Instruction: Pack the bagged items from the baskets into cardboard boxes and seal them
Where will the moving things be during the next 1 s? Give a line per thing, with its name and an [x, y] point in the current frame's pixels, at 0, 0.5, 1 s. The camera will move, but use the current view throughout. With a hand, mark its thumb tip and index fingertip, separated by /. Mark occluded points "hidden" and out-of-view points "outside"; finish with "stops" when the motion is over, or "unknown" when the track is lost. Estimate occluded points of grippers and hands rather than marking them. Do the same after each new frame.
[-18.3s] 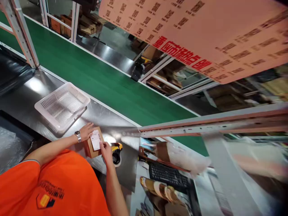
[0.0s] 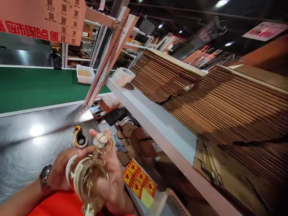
clear drink bottle with flip lid: [86, 177] [92, 158] [110, 142]
right hand: [90, 170]/[97, 129] [87, 171]/[100, 153] [114, 136]/[117, 133]

